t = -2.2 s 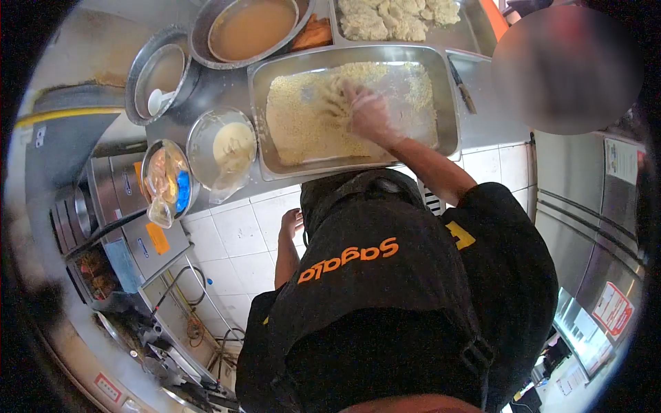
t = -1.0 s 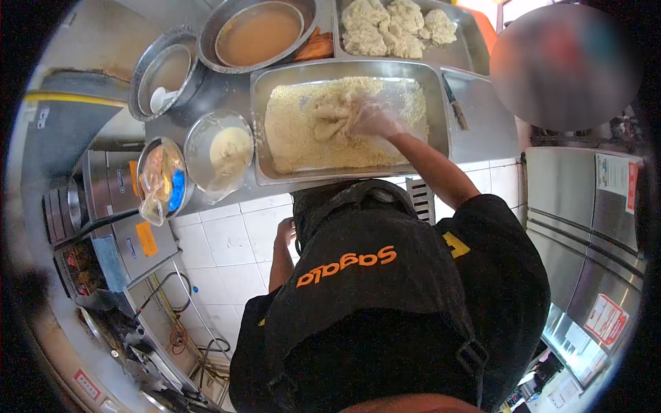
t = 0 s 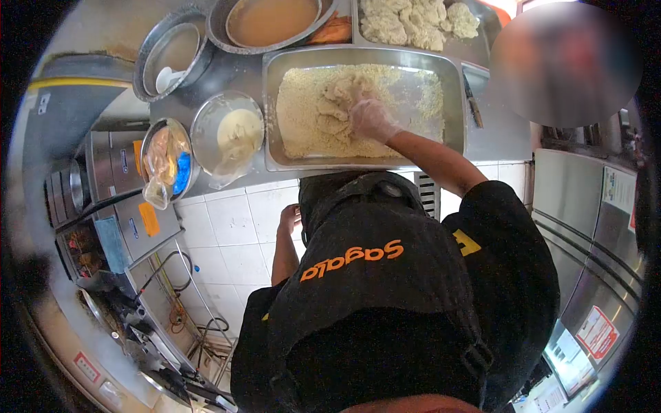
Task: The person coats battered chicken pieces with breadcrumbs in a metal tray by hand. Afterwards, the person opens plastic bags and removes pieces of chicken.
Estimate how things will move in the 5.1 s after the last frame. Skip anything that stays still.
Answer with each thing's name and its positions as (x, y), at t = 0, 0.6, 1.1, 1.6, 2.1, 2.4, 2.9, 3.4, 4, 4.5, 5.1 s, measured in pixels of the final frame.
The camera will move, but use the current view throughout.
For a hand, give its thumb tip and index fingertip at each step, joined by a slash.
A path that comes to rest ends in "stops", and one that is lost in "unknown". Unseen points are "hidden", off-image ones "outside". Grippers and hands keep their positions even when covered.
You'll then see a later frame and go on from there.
breaded chicken piece: (345, 100) (376, 102) (430, 113) (468, 27) (456, 48) (463, 42) (458, 42) stops
metal tray of breadcrumbs: (362, 107) (362, 107) (362, 107) (362, 107) (362, 107) (362, 107) (362, 107) (381, 108) (387, 109) (364, 108) (355, 108)
left hand: (297, 206)/(302, 206) (297, 210)/(301, 208) (301, 209)/(305, 208) (295, 210)/(298, 208) (297, 208)/(299, 207) (293, 202)/(296, 201) (298, 207)/(301, 207) (293, 203)/(297, 201) (298, 207)/(301, 206) (297, 218)/(299, 221) (402, 123)/(395, 120)
right hand: (356, 116)/(341, 98) (386, 113)/(377, 105) (441, 110)/(429, 104) (482, 27)/(473, 25) (465, 38)/(463, 36) (452, 40)/(460, 40) (416, 115)/(414, 109) (486, 117)/(487, 107) (504, 108)/(502, 96) (461, 117)/(464, 112) (398, 166)/(398, 126)

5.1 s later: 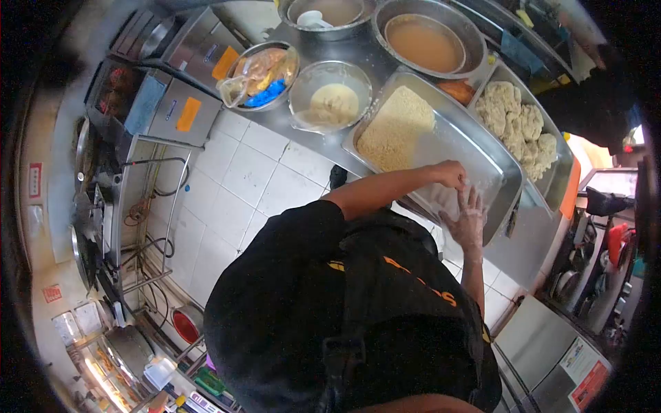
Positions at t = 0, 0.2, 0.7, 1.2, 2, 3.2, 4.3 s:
left hand: (464, 188)/(460, 183) (470, 179)/(468, 176) (477, 179)/(477, 168) (300, 237)/(320, 241) (248, 240)/(244, 235) (220, 80)/(221, 77) (200, 72)/(208, 69)
right hand: (446, 213)/(466, 185) (449, 223)/(468, 201) (443, 254)/(459, 243) (340, 250)/(340, 244) (250, 174)/(254, 176) (230, 54)/(235, 47) (253, 63)/(266, 59)

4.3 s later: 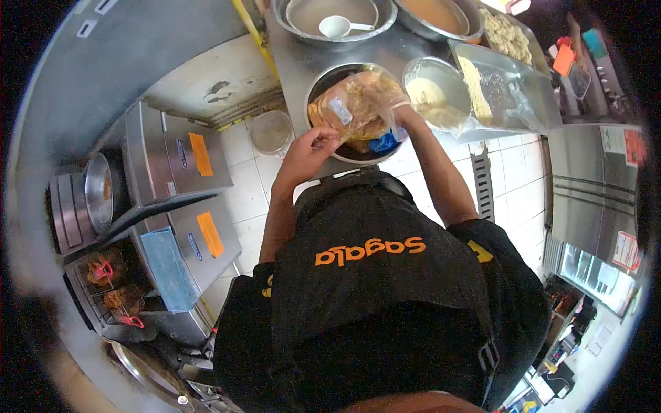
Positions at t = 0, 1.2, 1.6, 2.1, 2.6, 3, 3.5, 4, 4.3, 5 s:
clear plastic chicken bag: (353, 106) (352, 103) (352, 102) (349, 103) (361, 98) (380, 90) (386, 86) (380, 94) (381, 91) (389, 117)
left hand: (335, 143)/(334, 135) (346, 151)/(344, 145) (355, 151)/(354, 145) (363, 154)/(361, 147) (334, 121)/(332, 114) (385, 88)/(382, 76) (396, 70)/(392, 65) (413, 56)/(411, 65) (410, 58)/(406, 51) (445, 146)/(435, 113)
right hand: (364, 98)/(367, 87) (363, 86)/(363, 79) (368, 90)/(362, 84) (356, 87)/(349, 83) (377, 82)/(375, 71) (410, 89)/(407, 60) (408, 107)/(409, 90) (429, 118)/(424, 98) (436, 115)/(422, 104) (457, 136)/(445, 127)

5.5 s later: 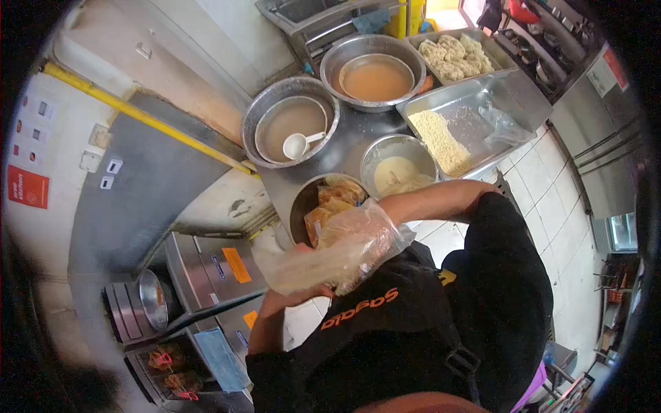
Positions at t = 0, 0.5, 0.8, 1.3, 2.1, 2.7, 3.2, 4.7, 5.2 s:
clear plastic chicken bag: (322, 260) (339, 244) (320, 224) (317, 224) (314, 224) (320, 229) (321, 226) (338, 219) (336, 221)
raw chicken piece: hidden hidden hidden hidden hidden (326, 215) (325, 204) (410, 151) (398, 168)
left hand: (331, 297)/(323, 263) (305, 290)/(304, 280) (298, 261)/(299, 250) (330, 257)/(333, 249) (317, 259)/(316, 251) (325, 256)/(320, 248) (333, 263)/(329, 251) (351, 255)/(339, 241) (351, 255)/(344, 242)
right hand: (350, 268)/(335, 266) (361, 230)/(345, 224) (349, 199)/(337, 192) (330, 225)/(320, 223) (312, 229)/(311, 219) (342, 224)/(330, 214) (334, 201)/(321, 190) (420, 156)/(403, 141) (397, 160)/(391, 157)

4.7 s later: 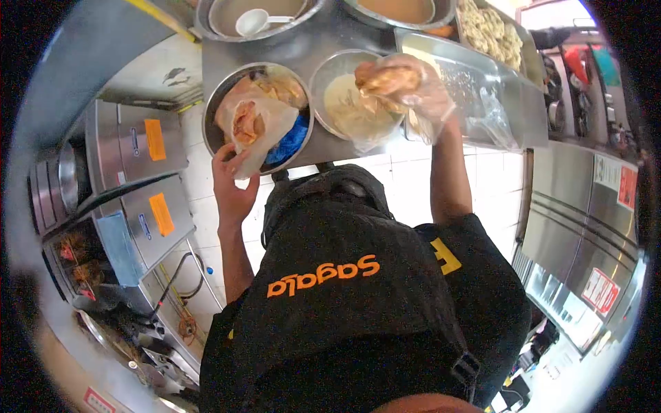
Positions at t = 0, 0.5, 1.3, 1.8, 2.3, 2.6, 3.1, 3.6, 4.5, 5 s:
clear plastic chicken bag: (254, 124) (249, 127) (234, 128) (231, 129) (240, 118) (240, 127) (234, 127) (237, 130) (240, 123) (233, 110)
raw chicken piece: (387, 80) (359, 90) (301, 108) stops
left hand: (256, 173)/(245, 152) (254, 175)/(249, 157) (264, 170)/(265, 165) (189, 129)/(192, 122) (195, 111)/(217, 102) (207, 117)/(219, 112) (188, 104)/(214, 97) (195, 100)/(222, 95) (203, 84)/(224, 91) (197, 67)/(209, 70)
right hand: (396, 92)/(384, 64) (363, 82)/(358, 75) (261, 133)/(257, 127) (233, 143)/(219, 133) (294, 127)/(280, 110) (275, 128)/(262, 110) (257, 134)/(244, 115) (243, 136)/(229, 121) (230, 127)/(217, 123) (223, 123)/(222, 110)

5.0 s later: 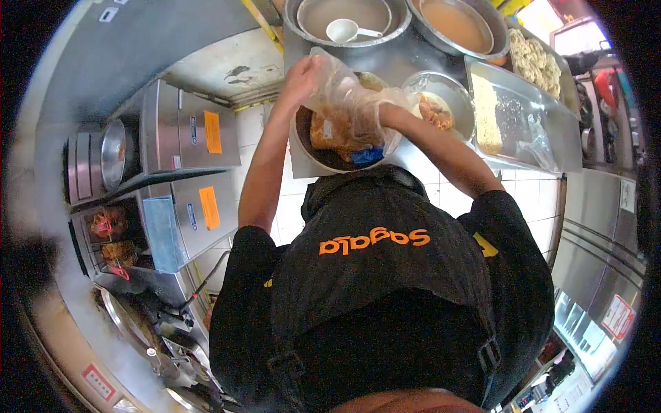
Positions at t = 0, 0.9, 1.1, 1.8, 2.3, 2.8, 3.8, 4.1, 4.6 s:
clear plastic chicken bag: (343, 105) (354, 111) (357, 108) (360, 99) (356, 96) (345, 94) (340, 87) (338, 87) (325, 83)
raw chicken piece: (337, 124) (354, 117) (356, 115) (352, 108) (351, 107) (340, 111) (341, 111) (356, 109) (404, 90)
left hand: (317, 57)/(323, 64) (328, 93)/(329, 93) (325, 84)/(326, 86) (344, 133)/(334, 94) (332, 116)/(333, 98) (312, 88)/(334, 85) (310, 73)/(315, 85) (303, 76)/(312, 85) (299, 90)/(307, 92)
right hand: (332, 115)/(327, 104) (356, 96)/(340, 97) (354, 115)/(343, 100) (364, 119)/(352, 102) (353, 119)/(347, 94) (341, 138)/(332, 103) (347, 126)/(340, 110) (355, 132)/(348, 113) (397, 100)/(405, 81)

